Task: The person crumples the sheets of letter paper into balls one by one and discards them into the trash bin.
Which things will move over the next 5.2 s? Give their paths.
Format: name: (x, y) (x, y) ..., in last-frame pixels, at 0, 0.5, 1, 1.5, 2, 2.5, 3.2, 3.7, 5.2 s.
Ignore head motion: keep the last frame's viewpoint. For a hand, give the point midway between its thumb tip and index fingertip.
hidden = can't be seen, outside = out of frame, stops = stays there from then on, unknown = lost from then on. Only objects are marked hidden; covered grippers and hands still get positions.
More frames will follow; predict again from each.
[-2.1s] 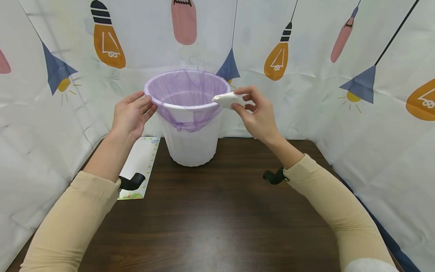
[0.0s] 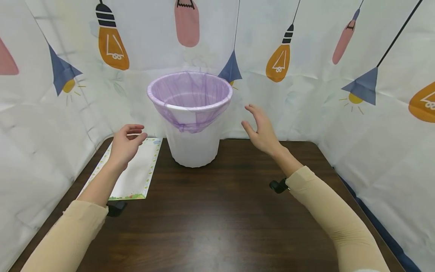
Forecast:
white letter paper with colorful border: (132, 168) (132, 168) (131, 164) (133, 174) (137, 182) (148, 191) (168, 203) (186, 207) (207, 205)
left hand: (135, 130) (123, 158) (122, 174) (124, 179) (132, 183) (142, 189) (155, 200) (172, 208) (191, 213)
right hand: (238, 113) (244, 140) (239, 156) (233, 162) (224, 168) (218, 172) (206, 183) (204, 197) (231, 178)

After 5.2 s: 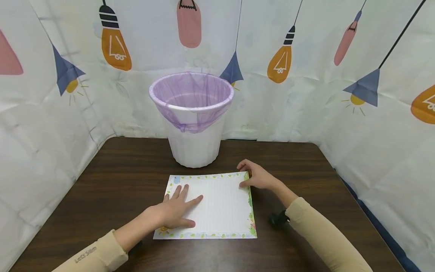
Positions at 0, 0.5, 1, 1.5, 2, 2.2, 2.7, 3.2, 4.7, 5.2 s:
white letter paper with colorful border: (207, 205) (209, 203) (214, 201) (217, 197) (217, 196) (215, 196) (213, 195) (211, 198) (205, 199) (213, 202)
left hand: (192, 213) (193, 212) (184, 204) (176, 187) (171, 189) (170, 189) (168, 187) (170, 188) (178, 180) (192, 191)
right hand: (232, 179) (230, 185) (236, 184) (242, 183) (243, 179) (246, 172) (247, 175) (240, 180) (211, 191) (209, 193)

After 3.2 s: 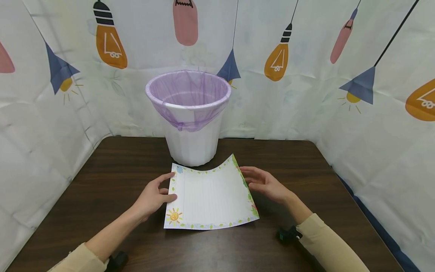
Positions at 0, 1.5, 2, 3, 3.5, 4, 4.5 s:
left hand: (168, 187) (176, 179) (190, 189) (189, 182) (191, 183) (195, 184) (198, 184)
right hand: (238, 179) (209, 190) (207, 192) (207, 186) (207, 198) (203, 198) (204, 195)

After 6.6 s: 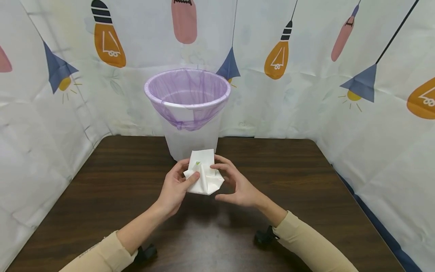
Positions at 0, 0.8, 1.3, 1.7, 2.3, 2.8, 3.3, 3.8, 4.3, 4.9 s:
white letter paper with colorful border: (203, 173) (209, 179) (212, 178) (211, 180) (208, 178) (211, 178) (213, 174) (213, 176) (215, 170) (212, 163)
left hand: (190, 169) (198, 177) (198, 180) (198, 187) (195, 181) (199, 182) (202, 178) (200, 178) (198, 169) (198, 166)
right hand: (205, 184) (204, 181) (207, 183) (210, 182) (208, 179) (210, 184) (213, 178) (209, 179) (214, 172) (209, 168)

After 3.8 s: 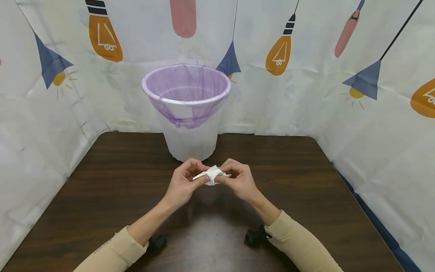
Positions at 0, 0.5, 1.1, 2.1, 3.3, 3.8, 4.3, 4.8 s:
white letter paper with colorful border: (213, 175) (215, 169) (212, 162) (209, 163) (208, 162) (208, 159) (206, 157) (208, 160)
left hand: (199, 177) (197, 168) (198, 165) (199, 164) (204, 162) (203, 159) (198, 157) (196, 157)
right hand: (208, 178) (213, 171) (208, 167) (206, 170) (205, 172) (206, 167) stops

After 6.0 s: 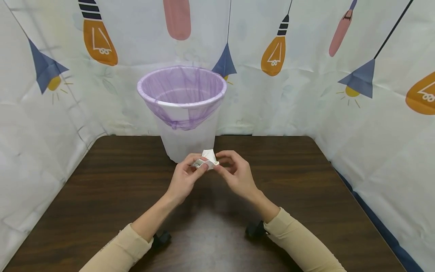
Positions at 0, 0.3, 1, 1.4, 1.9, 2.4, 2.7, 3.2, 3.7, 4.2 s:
white letter paper with colorful border: (208, 160) (209, 161) (212, 162) (210, 164) (208, 163) (216, 156) (223, 151) (235, 132) (237, 110) (227, 86)
left hand: (201, 164) (199, 159) (206, 164) (203, 165) (201, 161) (195, 159) (174, 144) (134, 99) (130, 90) (132, 90)
right hand: (208, 164) (208, 160) (208, 160) (205, 163) (205, 163) (216, 155) (223, 150) (235, 131) (236, 108) (225, 84)

